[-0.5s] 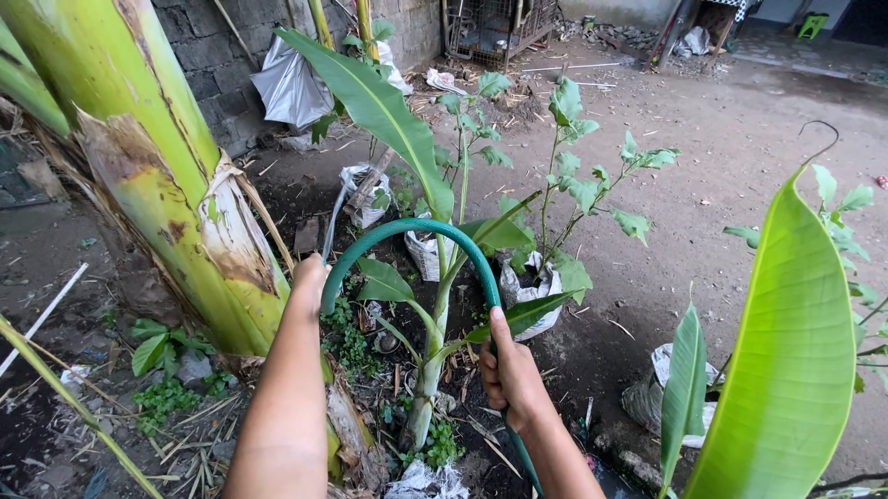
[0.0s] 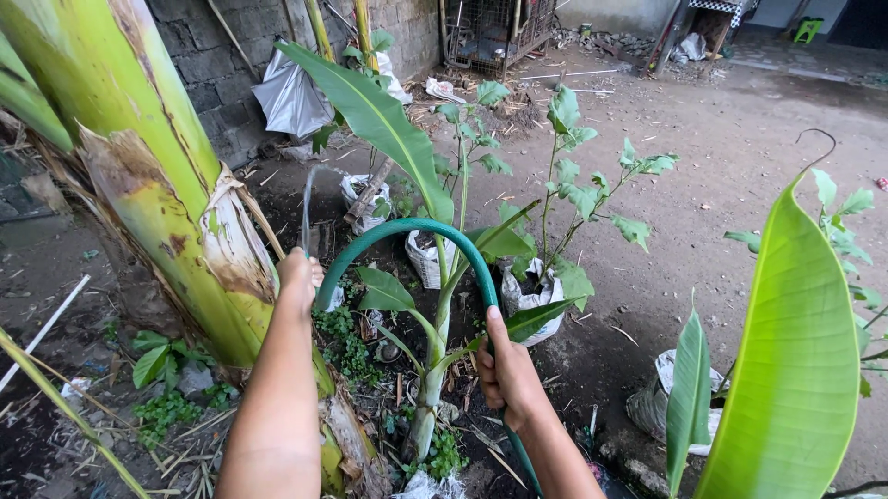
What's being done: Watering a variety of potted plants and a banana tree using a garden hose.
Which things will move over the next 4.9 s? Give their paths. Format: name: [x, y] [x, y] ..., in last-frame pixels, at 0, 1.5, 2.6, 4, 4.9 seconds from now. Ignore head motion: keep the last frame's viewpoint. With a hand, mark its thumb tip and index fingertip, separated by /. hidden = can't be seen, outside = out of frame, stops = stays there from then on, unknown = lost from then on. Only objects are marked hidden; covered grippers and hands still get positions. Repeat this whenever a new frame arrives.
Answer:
left hand: [301, 248]/[309, 259] [285, 228]/[293, 240] [280, 228]/[287, 239] [285, 229]/[291, 241] [287, 236]/[293, 246]

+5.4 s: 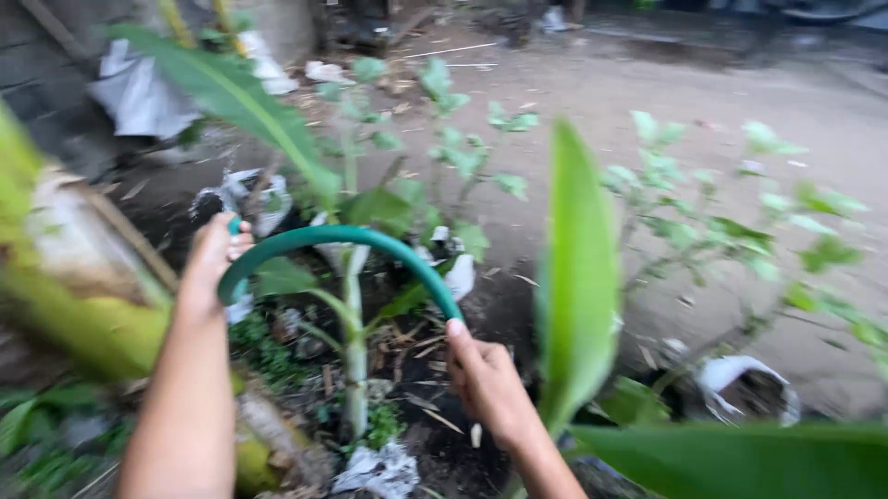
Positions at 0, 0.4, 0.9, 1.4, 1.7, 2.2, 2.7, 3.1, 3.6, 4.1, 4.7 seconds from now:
green garden hose: [347, 233] [571, 243] outside outside hidden hidden hidden hidden hidden hidden hidden
left hand: [232, 214]/[241, 226] [469, 115]/[480, 128] outside unknown
right hand: [459, 323]/[466, 375] outside outside outside unknown

